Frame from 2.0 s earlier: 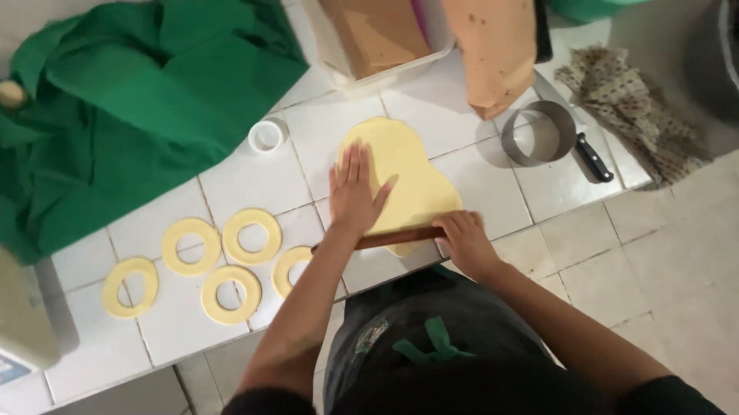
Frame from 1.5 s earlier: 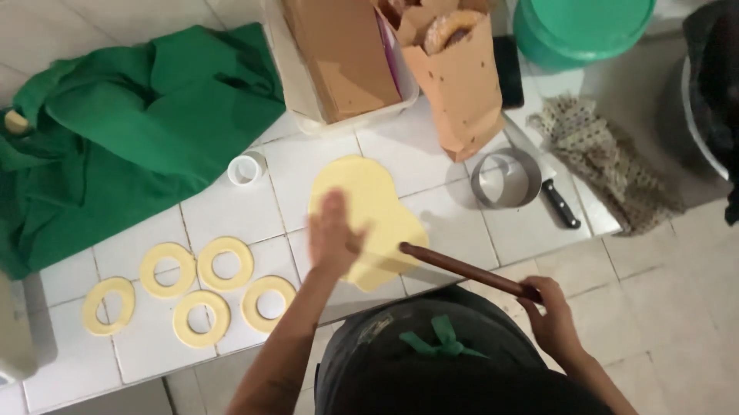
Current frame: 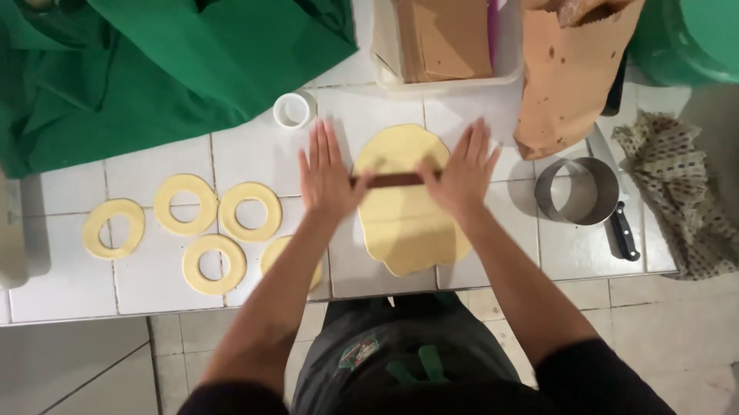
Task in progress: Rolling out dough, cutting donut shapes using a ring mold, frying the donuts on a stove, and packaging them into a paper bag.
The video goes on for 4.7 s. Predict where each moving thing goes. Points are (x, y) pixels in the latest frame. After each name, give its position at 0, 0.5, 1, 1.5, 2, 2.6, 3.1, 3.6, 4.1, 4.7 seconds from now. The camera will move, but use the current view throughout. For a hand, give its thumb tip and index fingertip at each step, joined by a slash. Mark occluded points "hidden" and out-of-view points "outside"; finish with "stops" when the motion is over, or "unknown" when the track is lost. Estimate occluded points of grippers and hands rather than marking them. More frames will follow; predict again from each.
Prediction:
wooden rolling pin: (397, 180) (404, 196) (410, 228) (418, 262) (414, 241) (405, 189) (400, 141) (405, 158) (409, 198) (418, 263)
left hand: (371, 171)/(326, 124) (386, 220)/(331, 167) (375, 214)/(342, 176) (398, 262)/(359, 223) (370, 271)/(358, 233) (373, 223)/(338, 178) (376, 113)/(339, 67) (386, 178)/(344, 110) (395, 181)/(349, 134) (423, 205)/(399, 155)
right hand: (417, 164)/(473, 126) (424, 211)/(475, 159) (447, 196)/(461, 159) (443, 255)/(456, 210) (453, 254)/(459, 227) (448, 215)/(473, 176) (426, 129)/(481, 94) (428, 173)/(478, 123) (429, 171)/(468, 128) (479, 270)/(468, 251)

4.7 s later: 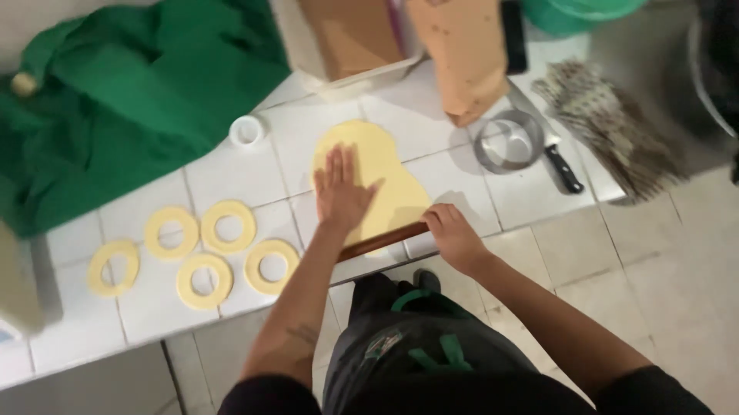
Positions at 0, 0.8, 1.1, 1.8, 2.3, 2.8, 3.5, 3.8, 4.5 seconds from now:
wooden rolling pin: (383, 240) (594, 171) (622, 123) (356, 187) (359, 184) (355, 166) (365, 208) (378, 230) (378, 224)
left hand: (377, 188)/(346, 149) (381, 157)/(334, 131) (402, 206)/(364, 173) (303, 195)/(269, 173) (323, 192)/(288, 163) (328, 165)/(280, 131) (354, 245)/(303, 214) (342, 218)/(309, 193) (336, 212)/(303, 192)
right hand: (439, 235)/(424, 219) (608, 235)/(617, 224) (640, 185)/(651, 173) (399, 187)/(392, 172) (391, 194)/(403, 154) (373, 170)/(404, 119) (412, 226)/(421, 179) (396, 194)/(399, 153) (405, 195)/(405, 159)

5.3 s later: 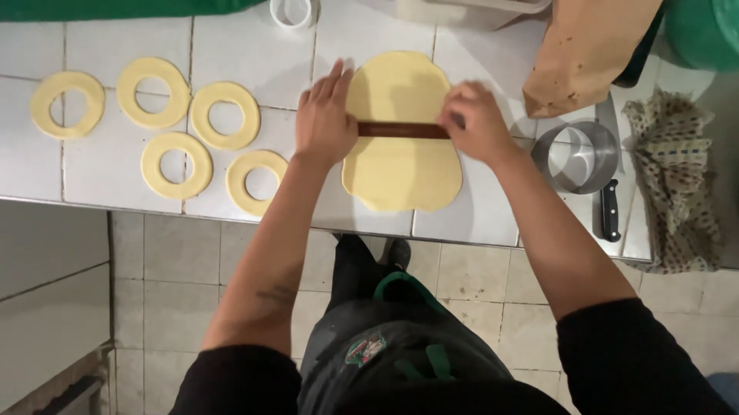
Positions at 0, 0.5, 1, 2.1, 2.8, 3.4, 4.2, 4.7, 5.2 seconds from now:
wooden rolling pin: (400, 130) (400, 191) (393, 160) (391, 142) (610, 242) outside stops
metal ring mold: (574, 158) (574, 158) (574, 158) (574, 158) (574, 158) (574, 158) (436, 171) stops
left hand: (345, 114)/(348, 70) (396, 226)/(342, 167) (336, 175)/(339, 160) (363, 190)/(335, 134) (417, 194)/(428, 137) (404, 238)/(372, 193) (387, 208)/(379, 184) (391, 189)/(386, 167) (404, 155)/(412, 144)
right hand: (444, 120)/(445, 120) (426, 217)/(455, 168) (463, 170)/(462, 150) (454, 191)/(460, 160) (610, 301)/(608, 288) (637, 199)/(697, 178) (432, 209)/(441, 135) (454, 214)/(473, 126) (446, 209)/(457, 131)

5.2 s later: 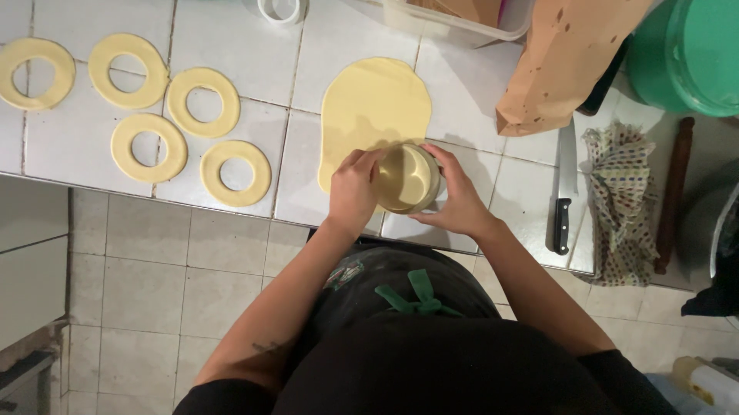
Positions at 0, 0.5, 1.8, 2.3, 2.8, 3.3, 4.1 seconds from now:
metal ring mold: (405, 178) (399, 159) hidden (422, 169) stops
dough ring: (236, 173) (236, 173) (236, 173) (255, 171) (266, 155) (231, 185) outside
left hand: (375, 161)/(383, 151) (398, 149)/(394, 114) (298, 245)/(283, 231) (267, 295)/(258, 288) (177, 277)/(170, 267) (153, 265)/(140, 248) outside
right hand: (410, 216)/(426, 143) (375, 209)/(402, 117) unknown

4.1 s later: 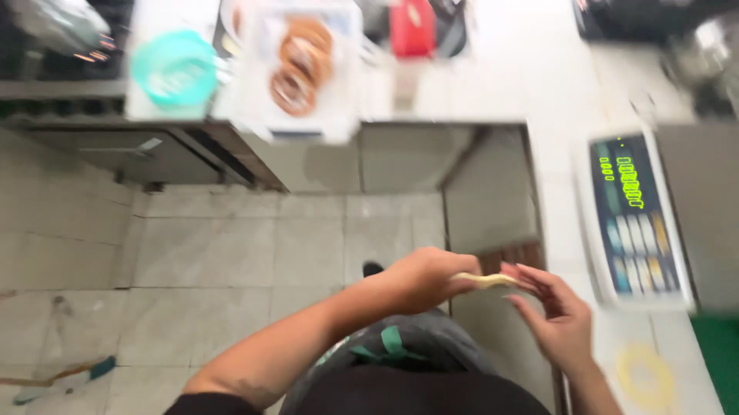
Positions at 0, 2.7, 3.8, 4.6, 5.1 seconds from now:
dough ring: (488, 280) outside hidden hidden hidden
left hand: (473, 291)/(471, 285) outside (526, 366)/(530, 368) unknown
right hand: (517, 298)/(523, 271) (390, 212)/(396, 213) outside outside outside

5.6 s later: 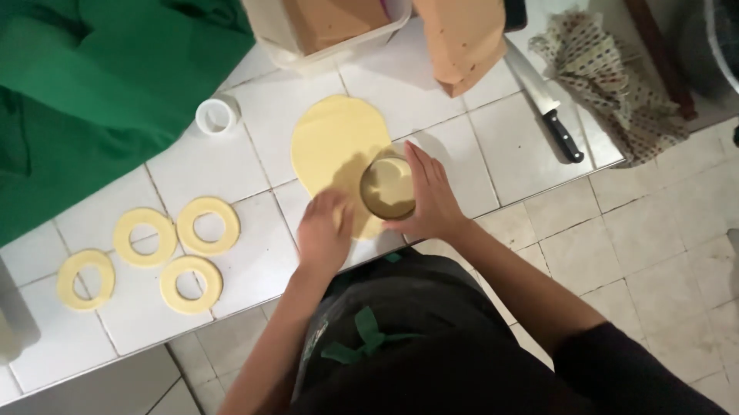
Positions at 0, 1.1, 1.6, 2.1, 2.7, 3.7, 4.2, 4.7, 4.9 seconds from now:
metal ring mold: (391, 187) (389, 189) (389, 192) (347, 135) (353, 135) (352, 129) (346, 128) (356, 136) (352, 134)
left hand: (347, 208)/(343, 200) (313, 175)/(312, 155) (294, 221)/(291, 206) (292, 255)/(288, 246) (322, 217)/(311, 200) (360, 170)/(316, 124) (335, 99)/(333, 87) (329, 106)/(313, 88) (275, 181)/(280, 172)
right hand: (385, 226)/(410, 147) (372, 219)/(358, 171) (376, 222)/(383, 148) (353, 173)/(339, 91) (398, 169)/(399, 98) (383, 156)/(379, 84) (338, 167)/(336, 88) (342, 169)/(326, 97) (348, 173)/(315, 129)

